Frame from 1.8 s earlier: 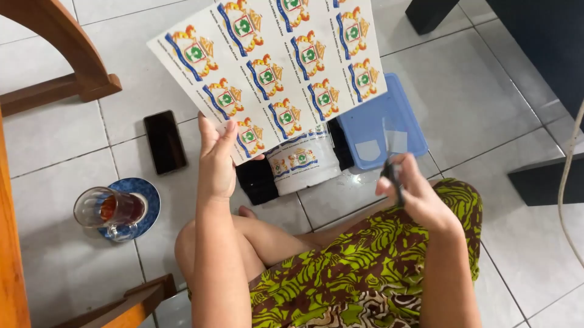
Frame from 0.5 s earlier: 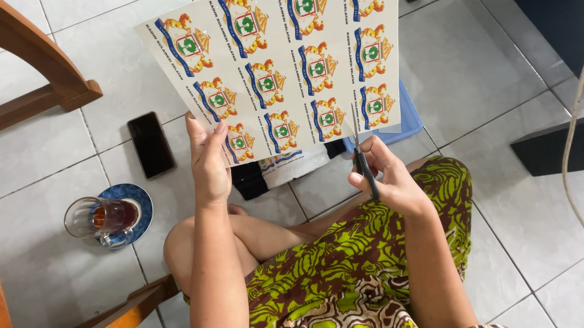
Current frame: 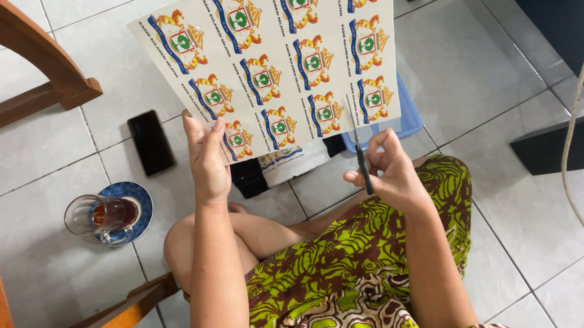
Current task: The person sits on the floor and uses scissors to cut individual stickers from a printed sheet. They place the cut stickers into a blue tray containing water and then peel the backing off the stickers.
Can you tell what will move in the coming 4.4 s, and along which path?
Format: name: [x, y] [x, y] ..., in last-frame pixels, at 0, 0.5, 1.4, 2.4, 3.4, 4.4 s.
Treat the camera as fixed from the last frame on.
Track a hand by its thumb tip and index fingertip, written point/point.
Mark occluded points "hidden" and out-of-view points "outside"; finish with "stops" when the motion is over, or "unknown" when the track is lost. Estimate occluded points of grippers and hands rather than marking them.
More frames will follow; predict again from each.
black and green scissors: [359, 149] [356, 150] [351, 183] [360, 148] [369, 152] [348, 184]
large printed sticker sheet: [276, 69] [276, 70] [253, 70] [295, 81] [302, 92] [271, 170]
left hand: [214, 117]/[207, 96] [226, 112]/[214, 98] [209, 109]/[198, 102] [235, 124]/[230, 110] [242, 133]/[231, 99] [223, 217]/[206, 196]
right hand: [347, 177]/[364, 155] [342, 176]/[365, 144] [340, 199]/[348, 182] [354, 169]/[354, 139] [356, 174]/[356, 151] [340, 209]/[351, 201]

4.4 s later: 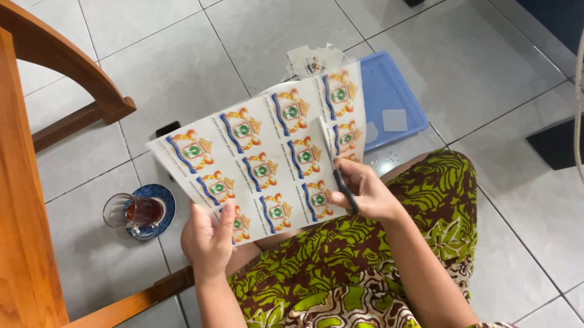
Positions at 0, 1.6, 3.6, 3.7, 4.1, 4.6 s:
black and green scissors: [337, 173] [341, 171] [362, 108] [357, 87] [344, 96] [328, 108]
large printed sticker sheet: [269, 164] [278, 196] hidden outside hidden hidden
printed sticker strip: hidden hidden hidden hidden [271, 60] [294, 55]
left hand: [225, 205]/[213, 188] [252, 242]/[237, 212] unknown
right hand: [329, 196]/[342, 190] [334, 188]/[349, 188] [352, 120]/[351, 121] [345, 98]/[343, 103] [341, 112]/[325, 109] [327, 124]/[318, 123]

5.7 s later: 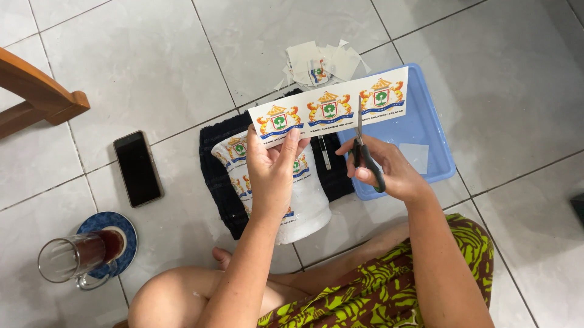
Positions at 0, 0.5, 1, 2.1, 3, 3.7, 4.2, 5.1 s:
black and green scissors: [360, 146] [360, 145] [359, 145] [358, 144] [352, 167] [343, 196] [362, 173] [360, 139]
printed sticker strip: [329, 108] [329, 108] [326, 106] [326, 106] [314, 146] [303, 206] [275, 134] [303, 183]
left hand: [297, 129]/[276, 111] [297, 130]/[276, 112] [295, 129]/[275, 113] [296, 129]/[276, 113] [270, 149]/[254, 118] [304, 192]/[320, 171] [263, 127]/[268, 100] [299, 146]/[293, 145]
right hand: [354, 172]/[339, 155] [353, 172]/[339, 155] [352, 172]/[337, 155] [349, 168]/[342, 157] [356, 204]/[347, 191] [358, 228]/[345, 215] [354, 193]/[348, 186] [330, 176]/[329, 150]

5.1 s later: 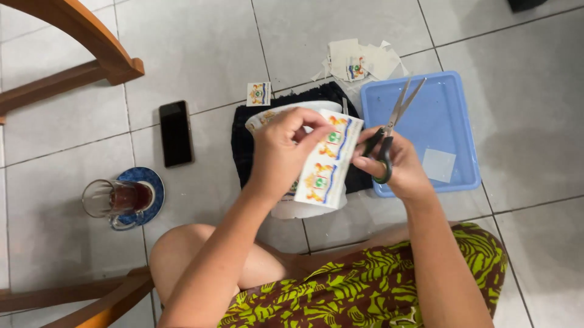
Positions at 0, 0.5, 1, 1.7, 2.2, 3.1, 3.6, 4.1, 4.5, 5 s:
black and green scissors: [389, 130] [396, 140] [370, 181] [368, 182] [370, 183] [368, 184] [379, 171] [402, 148] [392, 154] [373, 169]
printed sticker strip: [328, 159] [324, 132] [334, 151] [339, 158] [338, 158] [346, 168] hidden hidden hidden hidden
cut crest sticker: hidden hidden hidden hidden hidden hidden [304, 84] [207, 84] [296, 108] [336, 147]
cut crest sticker: hidden hidden hidden hidden hidden hidden [292, 141] [232, 130] stops
left hand: [331, 124]/[326, 122] [321, 153]/[328, 118] [327, 172]/[344, 127] [329, 178]/[349, 131] [328, 179]/[349, 130] [336, 189]/[360, 140] [295, 140]/[295, 92] [225, 90]/[203, 78] [291, 125]/[265, 95] [325, 147]/[325, 119]
right hand: [354, 161]/[357, 138] [389, 174]/[373, 151] [375, 213]/[352, 185] [372, 214]/[352, 186] [374, 217]/[353, 189] [377, 217]/[356, 196] [376, 200]/[363, 180] [389, 173]/[381, 161] [382, 185]/[376, 160] [362, 200]/[355, 182]

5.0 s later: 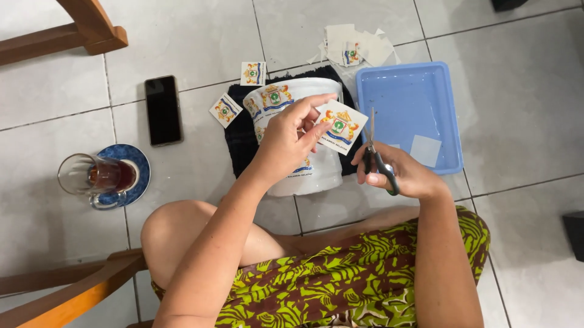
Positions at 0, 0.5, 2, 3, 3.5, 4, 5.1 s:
black and green scissors: [372, 151] [375, 151] [381, 146] [358, 147] [501, 105] [481, 122] [440, 128]
cut crest sticker: [339, 126] [346, 129] [353, 124] [326, 118] [367, 5] [422, 97] [380, 134]
cut crest sticker: [225, 110] [225, 110] [225, 110] [225, 110] [225, 110] [225, 110] [220, 87]
left hand: [328, 125]/[329, 97] [333, 127]/[334, 93] [355, 134]/[346, 137] [336, 113]/[353, 89] [367, 3]/[352, 22] [418, 106]/[410, 82] [226, 102]/[214, 92]
right hand: [362, 180]/[353, 165] [366, 180]/[366, 174] [368, 177]/[372, 167] [345, 176]/[352, 170] [479, 116]/[459, 125] [455, 115]/[466, 121] [414, 131]/[419, 134]

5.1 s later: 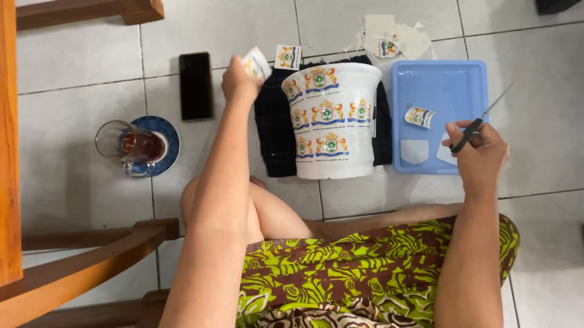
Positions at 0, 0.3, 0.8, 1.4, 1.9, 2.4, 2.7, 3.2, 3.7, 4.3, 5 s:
black and green scissors: [477, 122] [459, 113] [423, 116] [407, 129] [372, 120] [316, 74] [323, 75] [336, 81] [370, 102] [493, 101] [366, 110]
cut crest sticker: [255, 66] [308, 51] [355, 86] [369, 92] [353, 92] [336, 93] [343, 92] [355, 101] [370, 103] [387, 104] [399, 114]
left hand: [258, 82]/[247, 71] [316, 73]/[308, 57] [345, 96]/[340, 96] [352, 93]/[353, 64] [386, 116]/[377, 126] [315, 62]/[294, 96] [327, 61]/[341, 78] [347, 69]/[351, 95] [382, 89]/[383, 110] [380, 105]/[390, 95] [428, 140]/[411, 113]
right hand: [449, 123]/[454, 127] [429, 121]/[435, 120] [400, 133]/[418, 113] [388, 149]/[415, 129] [373, 149]/[397, 106] [366, 132]/[414, 95] [357, 137]/[386, 99] [405, 126]/[415, 133] [369, 134]/[397, 104] [500, 141]/[459, 103] [386, 118]/[388, 109]

